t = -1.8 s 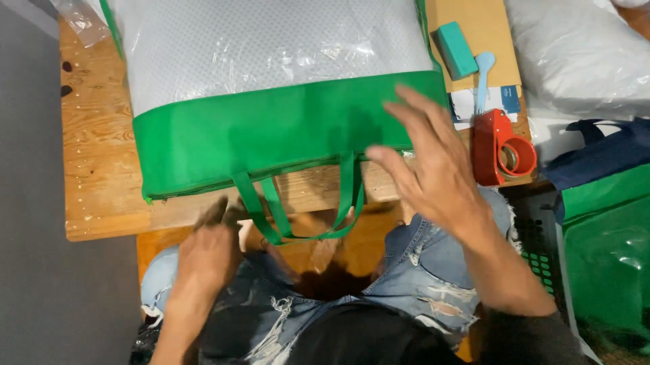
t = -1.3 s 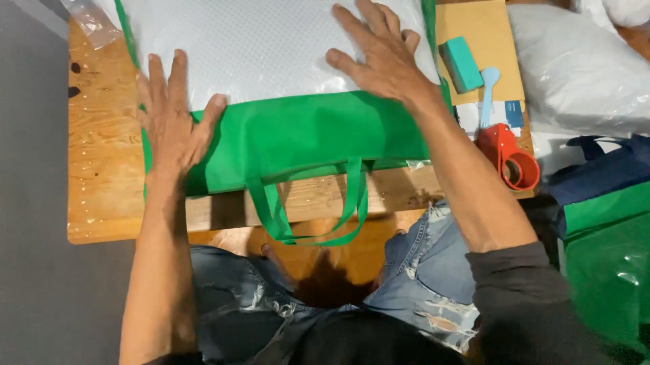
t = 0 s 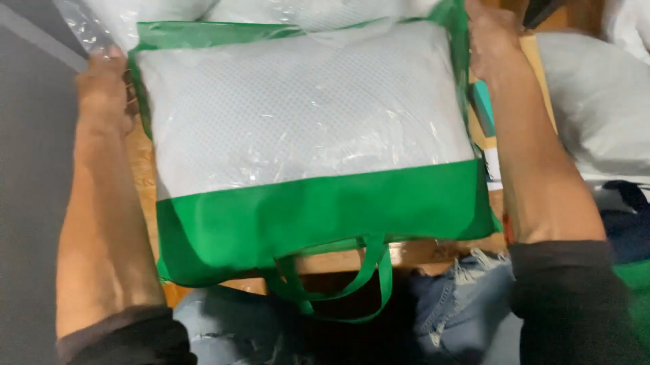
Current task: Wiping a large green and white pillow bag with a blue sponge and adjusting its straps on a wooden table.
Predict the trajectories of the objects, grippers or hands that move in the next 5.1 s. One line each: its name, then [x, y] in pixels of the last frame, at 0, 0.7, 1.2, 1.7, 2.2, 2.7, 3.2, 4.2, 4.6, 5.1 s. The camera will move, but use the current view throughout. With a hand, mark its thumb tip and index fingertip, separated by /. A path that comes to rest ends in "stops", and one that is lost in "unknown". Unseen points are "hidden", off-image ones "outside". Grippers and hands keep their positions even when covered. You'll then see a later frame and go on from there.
green and white pillow bag: [313, 147] [311, 137] [303, 131] [305, 155] [314, 162] [306, 168] [306, 159] [311, 137] [314, 127] [317, 136]
left hand: [118, 53]/[123, 67] [120, 40]/[103, 49] [236, 139]/[198, 80] [273, 189]/[224, 106] [305, 235]/[264, 150] [287, 267]/[243, 199] [254, 197]/[196, 149] [164, 242]/[148, 212] [154, 247]/[153, 225] [161, 265]/[142, 224]
right hand: outside/[473, 24] [474, 44]/[482, 4] [380, 119]/[397, 60] [356, 163]/[374, 97] [322, 213]/[341, 135] [276, 190]/[287, 126] [323, 153]/[359, 90] [224, 317]/[210, 305] [178, 276]/[176, 267] [194, 324]/[182, 286]

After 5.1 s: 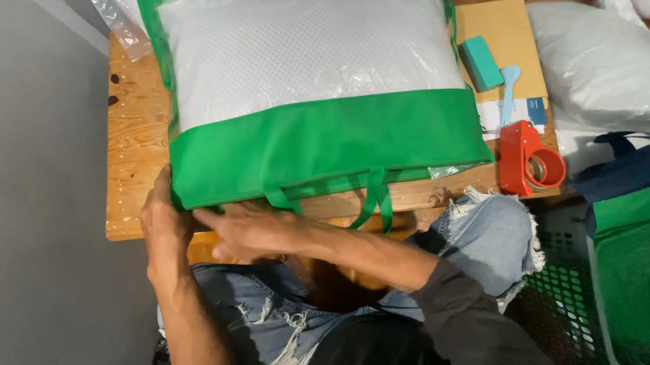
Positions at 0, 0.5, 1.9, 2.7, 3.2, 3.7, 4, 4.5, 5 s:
green and white pillow bag: [320, 83] [310, 83] [310, 88] stops
white and blue QOZY label card: [512, 114] [512, 114] [512, 114] [512, 114] [511, 112] [517, 109] [517, 109] [522, 107] [612, 107]
left hand: [184, 204]/[167, 167] [269, 59]/[243, 17] [306, 108]/[266, 60] [404, 200]/[413, 180] [404, 197]/[413, 179] [399, 196]/[411, 179] [398, 197]/[408, 181] [397, 197]/[407, 181] [414, 190]/[420, 168]
right hand: [216, 250]/[203, 221] [354, 33]/outside [474, 58]/[495, 49] [526, 113]/[541, 112] [523, 110]/[542, 115] [557, 104]/[556, 112] [567, 98]/[574, 94] [570, 97]/[573, 77] [583, 118]/[578, 109]

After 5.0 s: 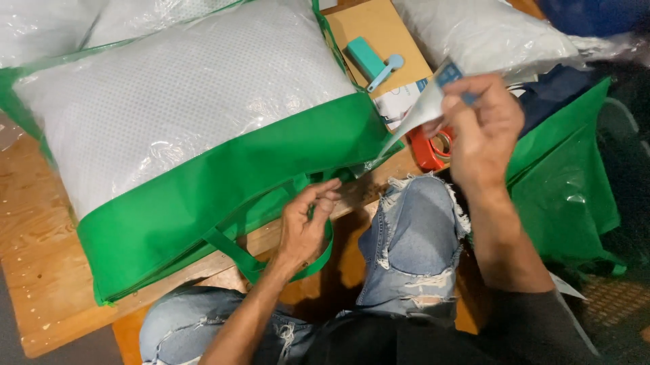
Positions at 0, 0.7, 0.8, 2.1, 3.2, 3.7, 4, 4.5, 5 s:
white and blue QOZY label card: [427, 106] [227, 104] [225, 103] [204, 99] [207, 92] [202, 101] [202, 98] [211, 107] [309, 207]
teal sponge block: [367, 60] [362, 56] [363, 57] [162, 101] [181, 154] [278, 37] [408, 46] [406, 61] [405, 76]
left hand: [330, 204]/[334, 178] [181, 115]/[162, 103] [175, 115]/[158, 105] [174, 132]/[158, 129] [114, 133]/[131, 134] [162, 139]/[135, 134] [160, 137]/[135, 133] [165, 143]/[138, 138] [268, 222]/[251, 209]
right hand: [441, 102]/[435, 96] [365, 52]/[372, 42] [363, 67]/[371, 56] [179, 106]/[171, 86] [190, 169]/[181, 152] [284, 60]/[290, 44] [408, 55]/[422, 37] [367, 65]/[382, 56] [336, 198]/[335, 188]

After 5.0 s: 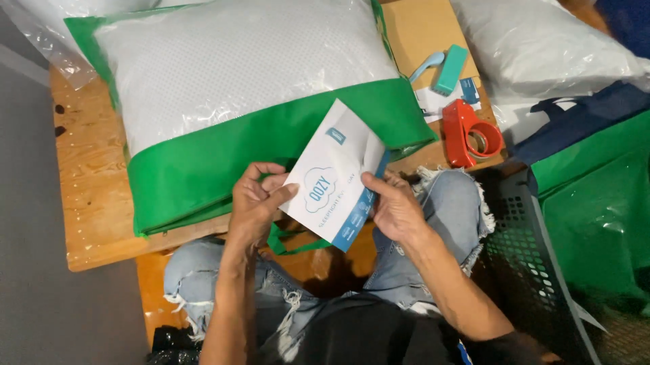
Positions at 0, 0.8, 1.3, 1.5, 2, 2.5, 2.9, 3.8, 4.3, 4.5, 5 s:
green and white pillow bag: [259, 96] [266, 91] [260, 98] [253, 102] [248, 95] [243, 99] [253, 96] [251, 103] [258, 95] [263, 94] [263, 96]
white and blue QOZY label card: [335, 174] [378, 228] [292, 180] [271, 73] [266, 63] [250, 54] [258, 68] stops
left hand: [295, 184]/[281, 170] [369, 215]/[369, 181] [402, 243]/[405, 205] [398, 255]/[395, 217] [395, 266]/[388, 222] [390, 268]/[383, 225] [367, 264]/[361, 230] [296, 255]/[291, 249] [137, 218]/[141, 222] [143, 222]/[145, 224] [143, 221]/[143, 221]
right hand: [362, 173]/[362, 164] [390, 221]/[389, 215] [362, 169]/[347, 149] [368, 167]/[347, 151] [366, 157]/[357, 151] [363, 142]/[364, 143] [372, 158]/[379, 161] [213, 209]/[215, 200] [156, 245]/[157, 236] [157, 239]/[158, 233] [159, 239]/[163, 238]

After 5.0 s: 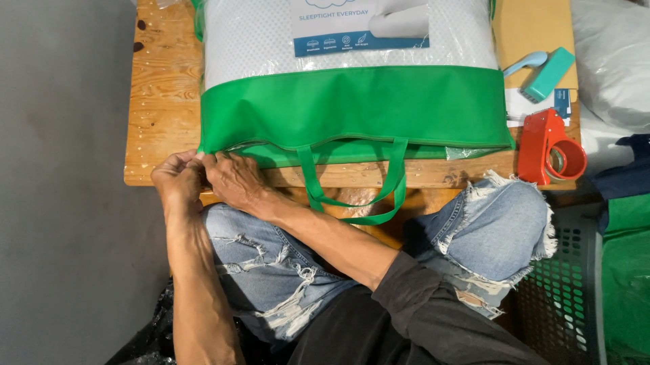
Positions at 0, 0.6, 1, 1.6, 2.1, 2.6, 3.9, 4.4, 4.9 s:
left hand: [201, 153]/[200, 153] [189, 143]/[188, 142] [185, 143]/[183, 142] [188, 137]/[169, 147] [280, 139]/[281, 148] [278, 131]/[280, 146] [273, 136]/[275, 144] [364, 148]/[349, 150] [376, 124]/[360, 135]
right hand: [215, 174]/[217, 174] [251, 177]/[254, 174] [287, 173]/[292, 174] [330, 153]/[328, 156] [300, 155]/[300, 149] [299, 159]/[304, 150] [390, 158]/[396, 160] [409, 157]/[409, 153] [400, 153]/[394, 153]

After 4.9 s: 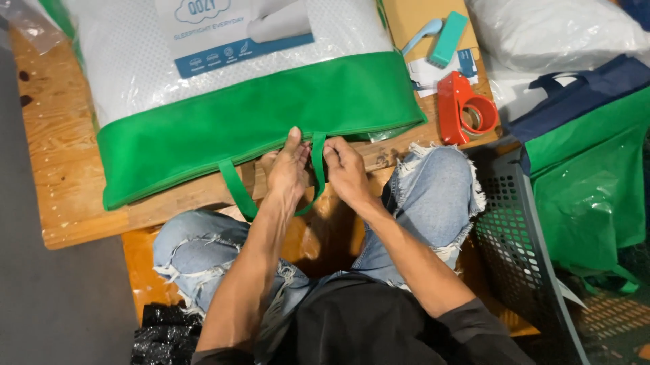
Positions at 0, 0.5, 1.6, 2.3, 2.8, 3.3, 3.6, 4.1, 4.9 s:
left hand: [298, 127]/[290, 140] [299, 139]/[293, 146] [298, 138]/[302, 146] [299, 138]/[298, 140] [295, 138]/[295, 143] [292, 141]/[294, 149] [291, 140]/[287, 156] [293, 145]/[282, 160] [295, 103]/[279, 67]
right hand: [326, 151]/[320, 152] [322, 148]/[325, 148] [352, 153]/[365, 146] [317, 148]/[324, 149] [361, 146]/[365, 149] [428, 135]/[437, 134] [428, 118]/[435, 112] [362, 104]/[394, 69] [441, 36]/[465, 36]

